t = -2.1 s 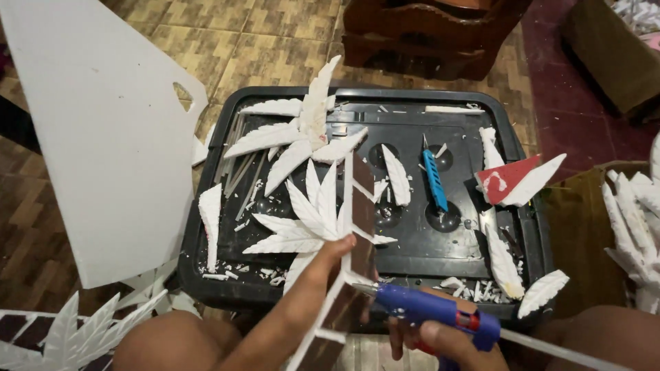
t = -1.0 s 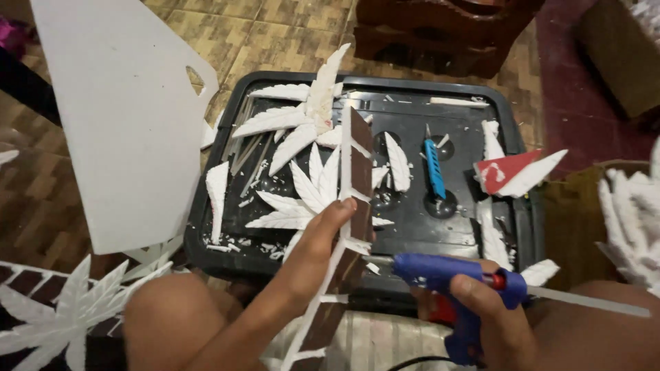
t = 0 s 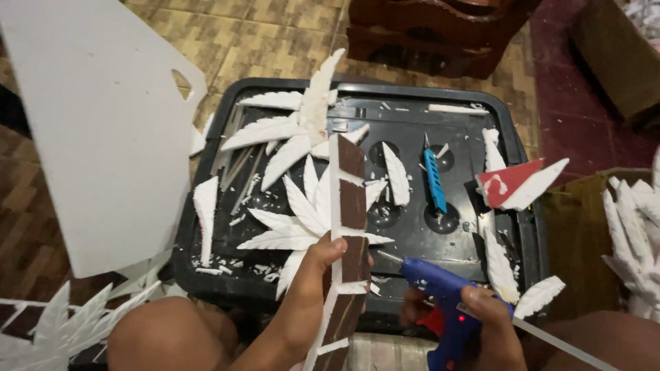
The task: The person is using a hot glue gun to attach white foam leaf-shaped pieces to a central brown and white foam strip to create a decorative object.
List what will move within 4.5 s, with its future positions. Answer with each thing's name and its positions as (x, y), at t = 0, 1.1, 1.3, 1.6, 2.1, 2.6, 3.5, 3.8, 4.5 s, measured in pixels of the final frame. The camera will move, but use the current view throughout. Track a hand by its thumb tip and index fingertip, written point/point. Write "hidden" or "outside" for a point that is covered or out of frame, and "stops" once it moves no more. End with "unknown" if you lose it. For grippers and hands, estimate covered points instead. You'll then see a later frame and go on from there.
blue hot glue gun: (454, 299) (442, 318) (441, 327) (447, 335) (448, 336) (448, 336) (452, 328) (455, 328) (418, 298)
brown foam strip with white stripes: (349, 258) (342, 263) (342, 264) (347, 265) (358, 263) (359, 262) (356, 259) (356, 262) (318, 242)
long translucent glue stick: (565, 346) (561, 345) (551, 359) (541, 366) (537, 369) (535, 370) (568, 357) (568, 356) (528, 342)
left hand: (334, 244)/(365, 246) (320, 235)/(364, 253) (324, 238)/(368, 255) (335, 239)/(377, 248) (342, 237)/(381, 253) (342, 237)/(380, 253) (335, 235)/(379, 246) (335, 233)/(379, 250) (419, 336)/(426, 314)
right hand: (467, 292)/(418, 286) (451, 308)/(403, 297) (450, 325)/(407, 303) (456, 331)/(417, 305) (458, 334)/(419, 303) (457, 334)/(422, 310) (467, 319)/(419, 308) (470, 316)/(420, 308) (494, 294)/(418, 263)

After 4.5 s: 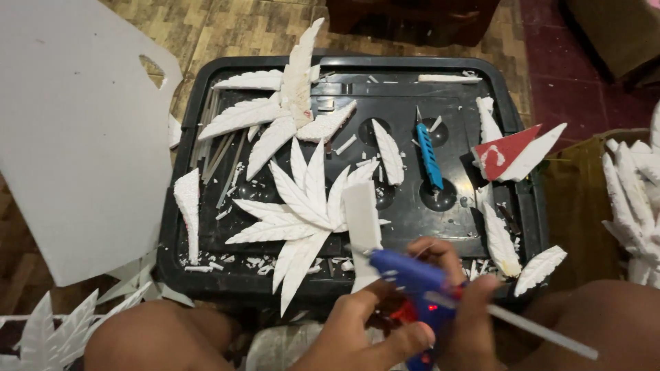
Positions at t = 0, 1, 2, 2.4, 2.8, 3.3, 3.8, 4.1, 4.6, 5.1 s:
blue hot glue gun: (418, 288) (170, 182) (328, 234) (357, 253) (372, 260) stops
long translucent glue stick: (536, 330) (488, 273) (438, 296) (438, 293) (440, 290) (439, 301) (440, 318) (429, 297) (374, 279) (368, 249)
left hand: (419, 331)/(426, 303) (190, 192)/(185, 180) (342, 274)/(350, 232) (360, 289)/(349, 256) (369, 299)/(370, 274) (372, 291)/(375, 266) (354, 298)/(355, 281) (349, 265)/(348, 260) (314, 236)/(314, 247) (346, 236)/(363, 243)
right hand: (499, 281)/(416, 250) (520, 278)/(538, 315) (482, 290)/(475, 323) (478, 298)/(471, 316) (469, 298)/(462, 306) (462, 312)/(456, 309) (453, 331)/(456, 333) (457, 307)/(440, 318) (417, 303)/(407, 322) (375, 289)/(370, 291)

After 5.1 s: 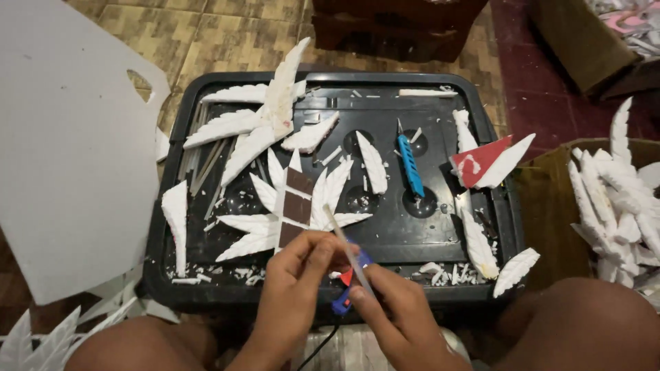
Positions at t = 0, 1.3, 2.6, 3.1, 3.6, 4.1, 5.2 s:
long translucent glue stick: (351, 258) (424, 277) (429, 289) (427, 285) (425, 283) (427, 284) (431, 292)
light blue utility knife: (409, 164) (460, 335) (441, 319) (441, 310) (440, 304) (441, 307) (442, 323)
left hand: (328, 245)/(345, 252) (416, 299)/(420, 293) (420, 297)/(424, 290) (420, 297)/(422, 292) (419, 300)/(426, 294) (427, 293)/(423, 292) (426, 291)/(420, 294)
right hand: (358, 296)/(354, 298) (456, 356)/(453, 338) (438, 346)/(441, 337) (436, 334)/(442, 337) (434, 327)/(443, 334) (434, 330)/(444, 337) (433, 348)/(438, 353)

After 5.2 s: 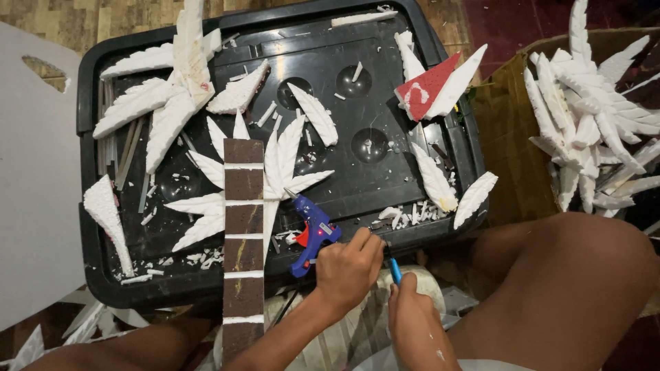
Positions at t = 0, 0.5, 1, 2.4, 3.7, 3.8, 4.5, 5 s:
long translucent glue stick: (382, 244) (382, 245) (383, 243) (381, 240) (382, 243) (383, 242) (389, 244) (367, 252)
light blue utility knife: (396, 272) (398, 276) (403, 281) (396, 259) (396, 270) (396, 272) (429, 210) (384, 162)
left hand: (377, 244)/(370, 248) (378, 243)/(371, 249) (377, 242)/(371, 250) (374, 250)/(375, 243) (378, 241)/(373, 247) (378, 242)/(374, 247) (385, 249)/(385, 244) (360, 260)/(363, 249)
right hand: (394, 295)/(400, 298) (397, 300)/(405, 303) (404, 301)/(410, 303) (397, 281)/(407, 285) (394, 293)/(404, 294) (395, 295)/(405, 297) (426, 241)/(435, 234) (390, 184)/(394, 178)

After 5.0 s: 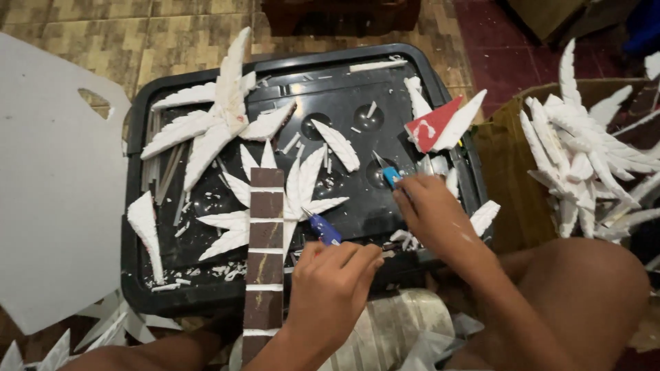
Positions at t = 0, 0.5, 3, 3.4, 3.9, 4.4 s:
blue hot glue gun: (326, 231) (326, 231) (326, 231) (326, 231) (328, 240) (341, 232)
long translucent glue stick: (382, 255) (327, 268) hidden hidden (395, 263) (401, 260)
light blue utility knife: (396, 181) (404, 196) stops
left hand: (376, 262)/(378, 251) (357, 272)/(359, 262) unknown
right hand: (401, 201)/(405, 196) (376, 267)/(378, 280) unknown

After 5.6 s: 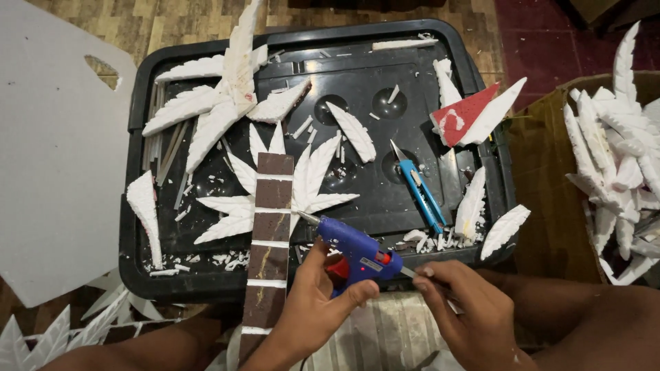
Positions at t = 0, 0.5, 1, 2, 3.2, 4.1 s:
blue hot glue gun: (356, 255) (363, 266) (347, 259) (351, 267) (336, 258) (400, 285)
long translucent glue stick: (415, 275) (412, 272) (409, 279) (407, 272) hidden (466, 305)
left hand: (374, 289)/(359, 242) (380, 302)/(370, 263) (356, 286)/(354, 256) (364, 295)/(360, 260) (333, 292)/(337, 263) (257, 234)/(255, 227)
right hand: (418, 285)/(422, 271) (418, 284)/(406, 278) (413, 289)/(415, 276) (406, 289)/(397, 282) (406, 299)/(410, 298) (447, 250)/(382, 247)

